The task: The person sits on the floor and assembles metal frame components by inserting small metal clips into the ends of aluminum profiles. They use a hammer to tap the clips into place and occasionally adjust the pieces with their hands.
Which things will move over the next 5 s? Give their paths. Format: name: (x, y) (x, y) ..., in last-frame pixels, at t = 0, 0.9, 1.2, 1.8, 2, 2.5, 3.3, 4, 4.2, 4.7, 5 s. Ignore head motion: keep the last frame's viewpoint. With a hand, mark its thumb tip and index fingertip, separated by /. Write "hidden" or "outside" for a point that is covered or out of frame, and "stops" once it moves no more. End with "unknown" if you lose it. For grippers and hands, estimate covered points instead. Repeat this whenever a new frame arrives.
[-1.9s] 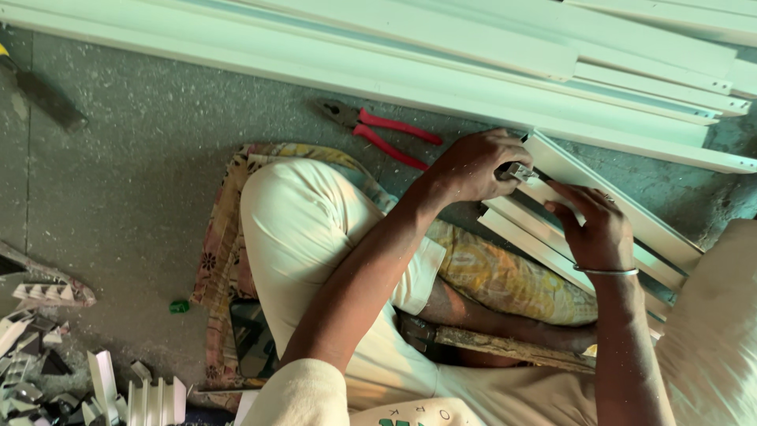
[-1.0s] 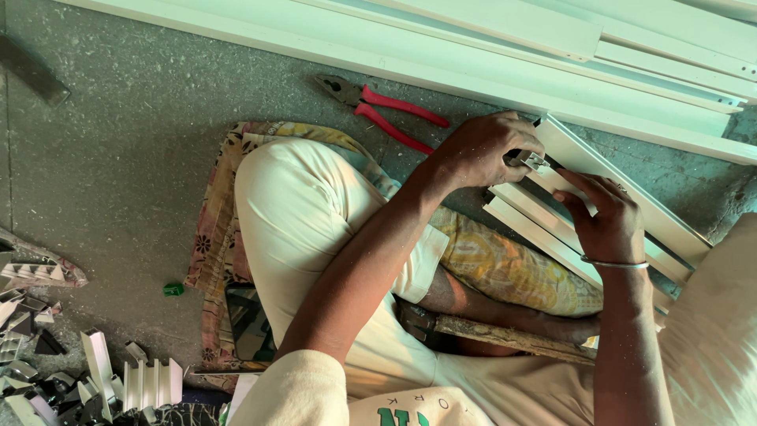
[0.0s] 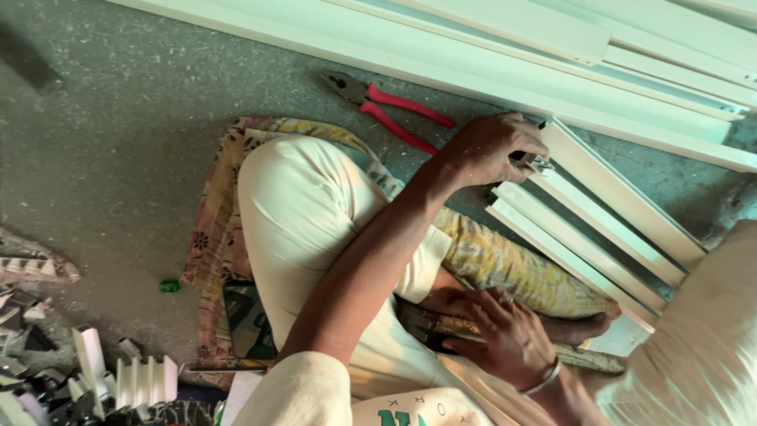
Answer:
claw hammer with wooden handle: (473, 330) (607, 219) (601, 227) (597, 221) (572, 252) (474, 342) stops
small metal clip: (538, 164) (535, 168) (537, 168) (535, 173) (536, 168) (538, 120) (548, 137) (551, 154) (549, 158) (553, 152) (554, 150)
bundle of four white aluminum profiles: (591, 227) (591, 227) (591, 227) (591, 227) (591, 227) (591, 227) (616, 248) (616, 261) (614, 246) (600, 233) (599, 230)
left hand: (527, 179)/(547, 156) (521, 183)/(547, 160) (524, 182)/(547, 159) (527, 182)/(549, 159) (534, 181)/(551, 159) (542, 136)/(545, 117) (545, 149)/(551, 127) (552, 166)/(560, 148) (549, 168)/(560, 153) (548, 165)/(563, 146) (548, 163)/(563, 142)
right hand: (453, 339)/(461, 307) (593, 243)/(627, 219) (587, 242)/(616, 223) (589, 244)/(615, 221) (573, 286)/(577, 249) (522, 295)/(537, 267) (588, 208)/(586, 179) (604, 194)/(600, 183) (606, 183)/(599, 174) stops

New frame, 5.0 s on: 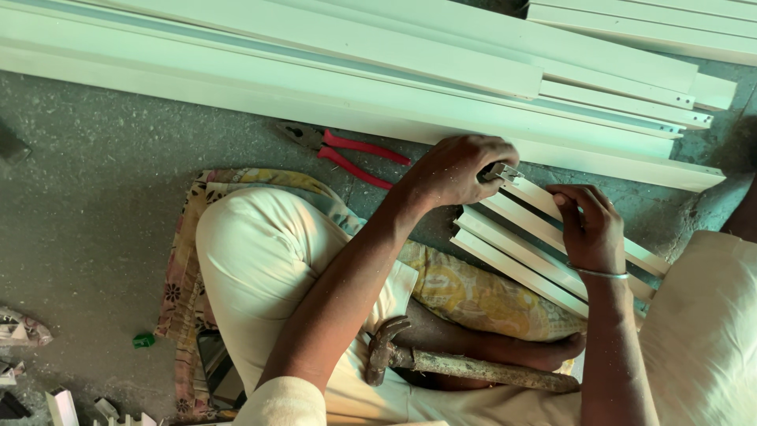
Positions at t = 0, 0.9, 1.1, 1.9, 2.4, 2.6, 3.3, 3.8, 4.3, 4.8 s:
claw hammer with wooden handle: (455, 367) (455, 367) (455, 367) (455, 367) (453, 358) (556, 324) (552, 227) (555, 225) (426, 372) (500, 414)
small metal clip: (505, 173) (497, 173) (496, 172) (494, 172) (501, 178) (496, 178) (494, 176) (498, 182) (499, 162) (494, 230)
bundle of four white aluminum profiles: (556, 246) (551, 244) (551, 245) (647, 304) stops
left hand: (501, 185)/(511, 164) (495, 186)/(506, 168) (496, 184)/(505, 167) (493, 185)/(507, 164) (495, 186)/(507, 167) (495, 186)/(508, 166) (494, 187)/(506, 166) (493, 186)/(502, 171) (488, 157)/(490, 137) (466, 199)/(471, 182)
right hand: (556, 196)/(552, 188) (554, 195)/(549, 186) (553, 195)/(548, 186) (483, 302)/(488, 273) (457, 379)/(459, 344) (542, 340)/(542, 316) (540, 253)/(560, 220) (542, 255)/(563, 218) (435, 400)/(430, 360) outside

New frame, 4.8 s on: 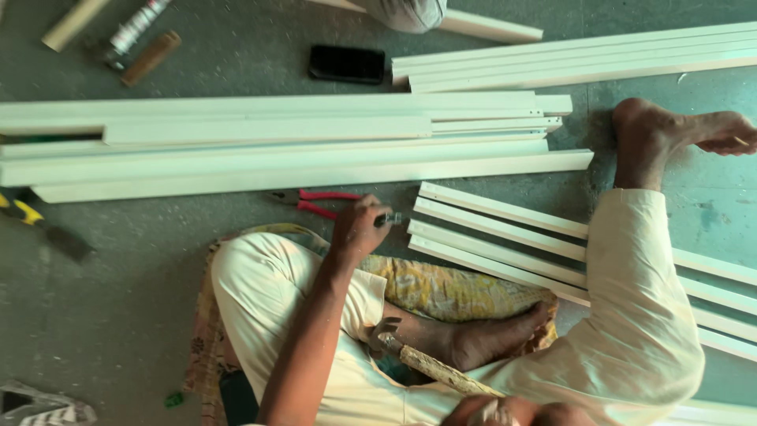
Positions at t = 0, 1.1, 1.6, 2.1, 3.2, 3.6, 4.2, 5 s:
bundle of four white aluminum profiles: (568, 258) (568, 258) (568, 258) (568, 258) (568, 258) (560, 264) (611, 264) (583, 267)
left hand: (393, 220)/(393, 206) (391, 224)/(392, 210) (420, 247)/(415, 244) (434, 313)/(433, 303) (412, 163)/(387, 137) (431, 250)/(472, 196) (424, 257)/(462, 195) (449, 212)/(452, 204)
right hand: (607, 149)/(641, 145) (697, 109)/outside (479, 332)/(476, 314) (563, 174)/(598, 165) (423, 307)/(424, 302) (554, 258)/(549, 243) (628, 246)/(665, 287) (623, 272)/(629, 318)

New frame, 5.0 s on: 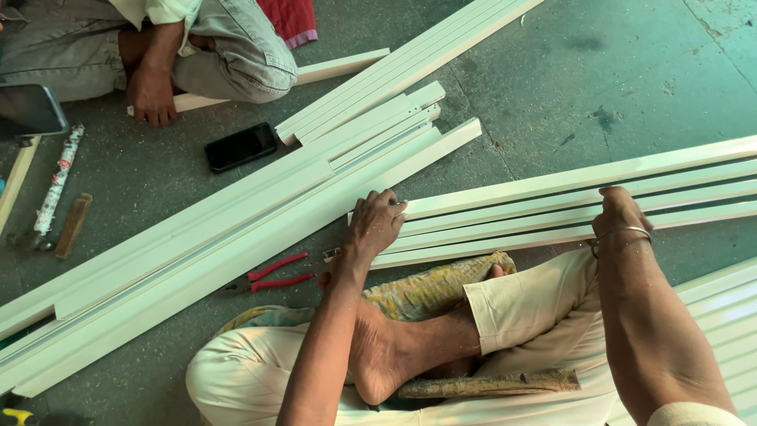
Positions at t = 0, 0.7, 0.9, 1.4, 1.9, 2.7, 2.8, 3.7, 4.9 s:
bundle of four white aluminum profiles: (556, 204) (552, 189) (499, 220) (485, 198) (511, 181) outside outside outside outside
left hand: (403, 216)/(404, 207) (406, 259)/(389, 200) (425, 267)/(415, 205) (411, 256)/(394, 191) (412, 251)/(392, 193) (542, 66)/(511, 0) (549, 51)/outside (533, 59)/(503, 2) (480, 186)/(483, 179)
right hand: (605, 188)/(637, 228) (632, 186)/(674, 229) (563, 143)/(606, 177) (560, 161)/(604, 195) (559, 149)/(608, 160) (579, 30)/(593, 45) (582, 27)/(599, 44) (585, 26)/(609, 39) outside

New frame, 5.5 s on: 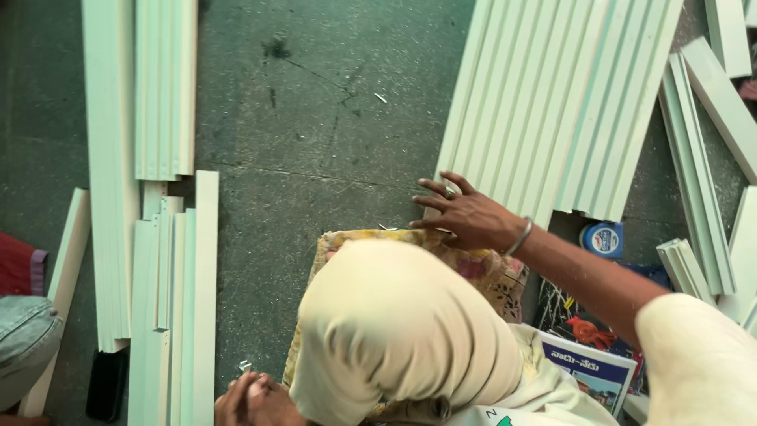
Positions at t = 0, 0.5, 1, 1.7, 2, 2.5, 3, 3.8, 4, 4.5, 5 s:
bundle of four white aluminum profiles: (479, 112) (470, 101) (456, 82) (450, 74) (441, 70) (361, 44) (351, 65) (317, 208) (298, 281) (287, 313) (242, 370)
left hand: (258, 379)/(254, 366) (242, 375)/(232, 362) (244, 369)/(235, 356) (241, 384)/(231, 374) (242, 390)/(229, 382) (240, 399)/(226, 394) (244, 414)/(229, 396) outside outside outside outside
right hand: (438, 248)/(408, 224) (466, 255)/(406, 236) (459, 250)/(405, 255) (447, 252)/(398, 251) (429, 248)/(385, 241) (314, 202)/(300, 193) (333, 224)/(268, 201) (324, 297)/(222, 310) (316, 360)/(213, 392) (302, 400)/(212, 422) (282, 395)/(235, 407)

